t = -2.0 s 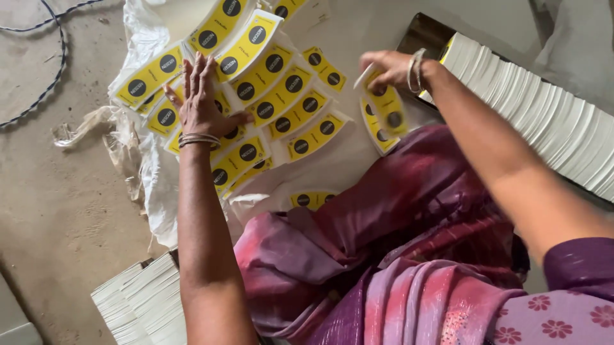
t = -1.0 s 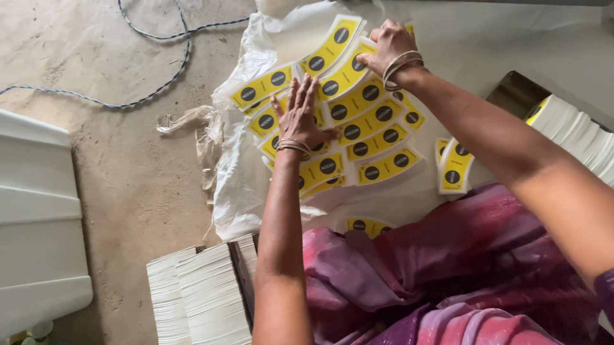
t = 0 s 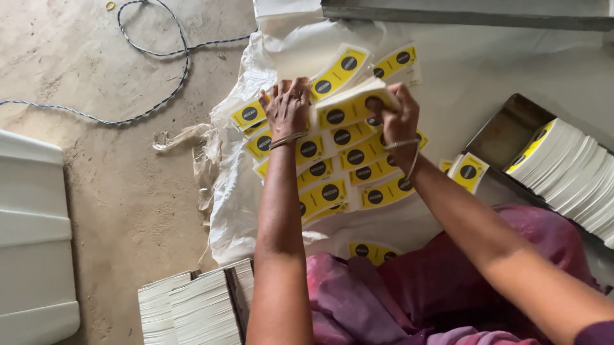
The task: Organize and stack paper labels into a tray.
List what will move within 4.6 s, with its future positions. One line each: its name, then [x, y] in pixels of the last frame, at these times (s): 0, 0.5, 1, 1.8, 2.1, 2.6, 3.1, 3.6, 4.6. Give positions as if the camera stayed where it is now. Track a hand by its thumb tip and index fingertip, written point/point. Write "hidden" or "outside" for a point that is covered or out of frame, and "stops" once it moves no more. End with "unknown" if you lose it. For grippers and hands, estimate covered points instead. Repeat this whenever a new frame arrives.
stack of yellow paper labels: [467, 175] [467, 175] [467, 175] [467, 175] [467, 175] [445, 189] [481, 214] [450, 262] [398, 227]
stack of yellow paper labels: [355, 108] [365, 135] stops
stack of yellow paper labels: [338, 76] [346, 61] [335, 53] [507, 103] [433, 204] [375, 252] [374, 231] [426, 258] hidden
left hand: [307, 87]/[305, 83] [309, 87]/[308, 85] [303, 85]/[300, 77] [322, 94]/[319, 78] [443, 204]/[437, 187] [361, 243]/[378, 235] [372, 234]/[361, 217] outside/[407, 270] [357, 228]/[350, 220]
right hand: [371, 102]/[378, 101] [357, 43]/[364, 32] [338, 46]/[348, 19] [503, 96]/[510, 61] [446, 169]/[453, 143] [436, 193]/[458, 184] [485, 211]/[461, 206] [474, 247]/[429, 231] [420, 234]/[400, 204]

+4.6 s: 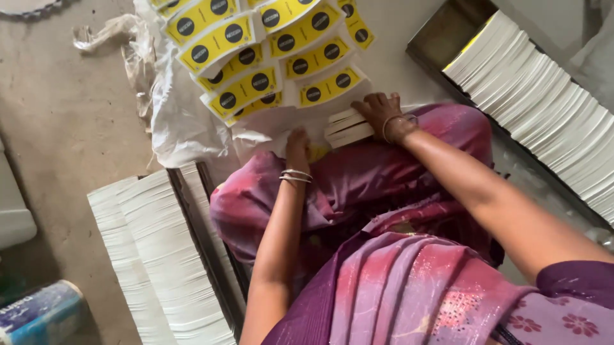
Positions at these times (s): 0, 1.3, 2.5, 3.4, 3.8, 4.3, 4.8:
stack of yellow paper labels: [349, 127] [347, 127] [356, 132] [361, 123] [353, 128] [351, 128] [344, 132]
left hand: [312, 133]/[305, 126] [352, 155]/[332, 114] [360, 141]/[339, 97] [341, 152]/[336, 104] [342, 147]/[338, 115] [341, 146]/[327, 110] [348, 147]/[333, 121]
right hand: [370, 133]/[352, 102] [368, 134]/[353, 104] [368, 137]/[349, 103] [374, 97]/[387, 86] [364, 136]/[354, 97] [379, 136]/[361, 105] [358, 129]/[340, 115]

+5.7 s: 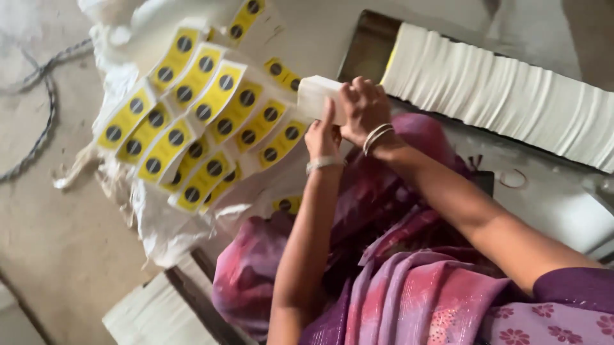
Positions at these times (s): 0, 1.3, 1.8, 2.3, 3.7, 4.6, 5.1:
stack of yellow paper labels: [324, 101] [396, 45] [386, 58] [393, 53] hidden hidden hidden
bunch of yellow paper labels: hidden hidden hidden hidden [181, 150] [225, 160] [269, 180]
left hand: [331, 104]/[332, 111] [390, 77]/[369, 41] [383, 61]/[364, 48] [349, 58]/[352, 57] [121, 158]/[119, 150] [200, 156]/[164, 145] [262, 193]/[258, 177]
right hand: [344, 120]/[348, 89] [419, 38]/[434, 14] [423, 58]/[440, 24] outside [162, 112]/[170, 102] [228, 133]/[220, 119] [249, 151]/[231, 137]

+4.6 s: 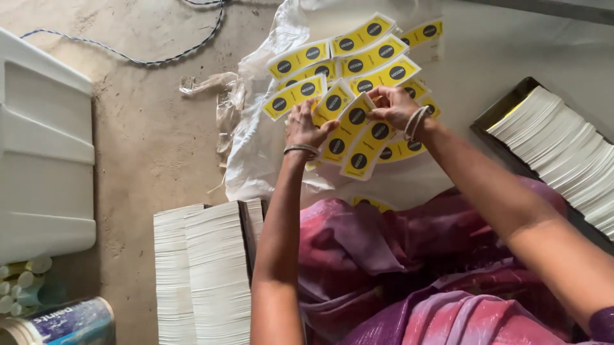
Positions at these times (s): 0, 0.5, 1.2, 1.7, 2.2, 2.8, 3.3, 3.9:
bunch of yellow paper labels: [349, 134] [400, 164] [420, 180] [434, 201] [439, 212] [403, 215] [329, 233] [393, 223]
thin stack of yellow paper labels: [294, 97] [294, 97] [294, 97] [294, 97] [294, 97] [294, 97] [315, 99] [390, 210]
left hand: [334, 120]/[310, 97] [388, 172]/[385, 158] [430, 185]/[415, 184] [414, 186]/[417, 187] [400, 177]/[409, 179] [371, 196]/[370, 174] [289, 221]/[315, 203] [356, 189]/[393, 186]
right hand: [368, 113]/[365, 100] [403, 131]/[391, 113] [444, 172]/[452, 163] [449, 195]/[440, 170] [475, 233]/[475, 205] [385, 198]/[385, 173] [297, 123]/[297, 98] [403, 248]/[390, 230]

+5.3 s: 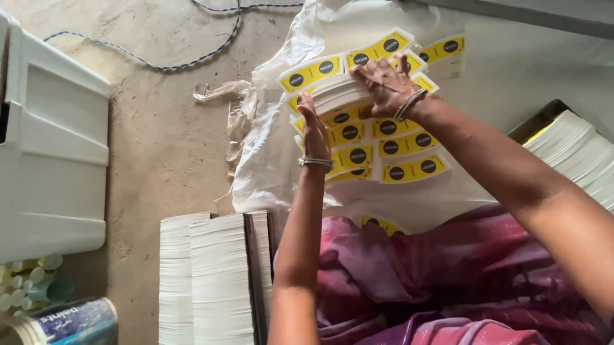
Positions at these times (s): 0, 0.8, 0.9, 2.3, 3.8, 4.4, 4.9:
bunch of yellow paper labels: [343, 94] [346, 82] [348, 88] [333, 79] [470, 118] [463, 160] [437, 187]
left hand: [298, 108]/[299, 91] [295, 145]/[269, 133] [320, 128]/[277, 105] [350, 105]/[311, 58] [465, 121]/[496, 70] [477, 164]/[461, 163] [446, 180]/[428, 183]
right hand: [361, 121]/[354, 72] [361, 92]/[342, 66] [369, 100]/[347, 70] [343, 80]/[323, 56] [478, 148]/[507, 124] [477, 186]/[491, 174] [449, 185]/[450, 191]

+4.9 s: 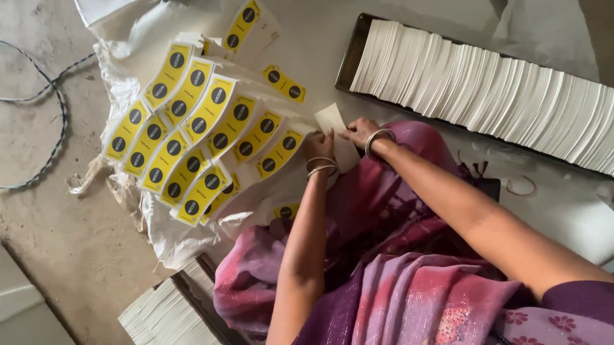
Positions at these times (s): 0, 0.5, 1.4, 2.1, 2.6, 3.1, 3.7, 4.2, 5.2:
bunch of yellow paper labels: [337, 136] [341, 135] [345, 56] [342, 57] [334, 69] [347, 60] stops
thin stack of paper labels: hidden [330, 137] [322, 138] [323, 140] [316, 141] [320, 142] [323, 144] [319, 134] [325, 142]
left hand: [335, 129]/[324, 140] [338, 134]/[327, 143] [331, 143]/[325, 146] [332, 144]/[324, 145] [330, 151]/[316, 146] [333, 151]/[323, 144] [336, 158]/[323, 149] [332, 147]/[318, 139] [329, 147]/[317, 149]
right hand: [341, 132]/[348, 134] [342, 138]/[354, 132] [352, 48]/[364, 43] [345, 39]/[371, 24] [335, 44]/[342, 19] [340, 43]/[348, 21] [590, 119]/outside [585, 138]/outside [383, 123]/[377, 94]

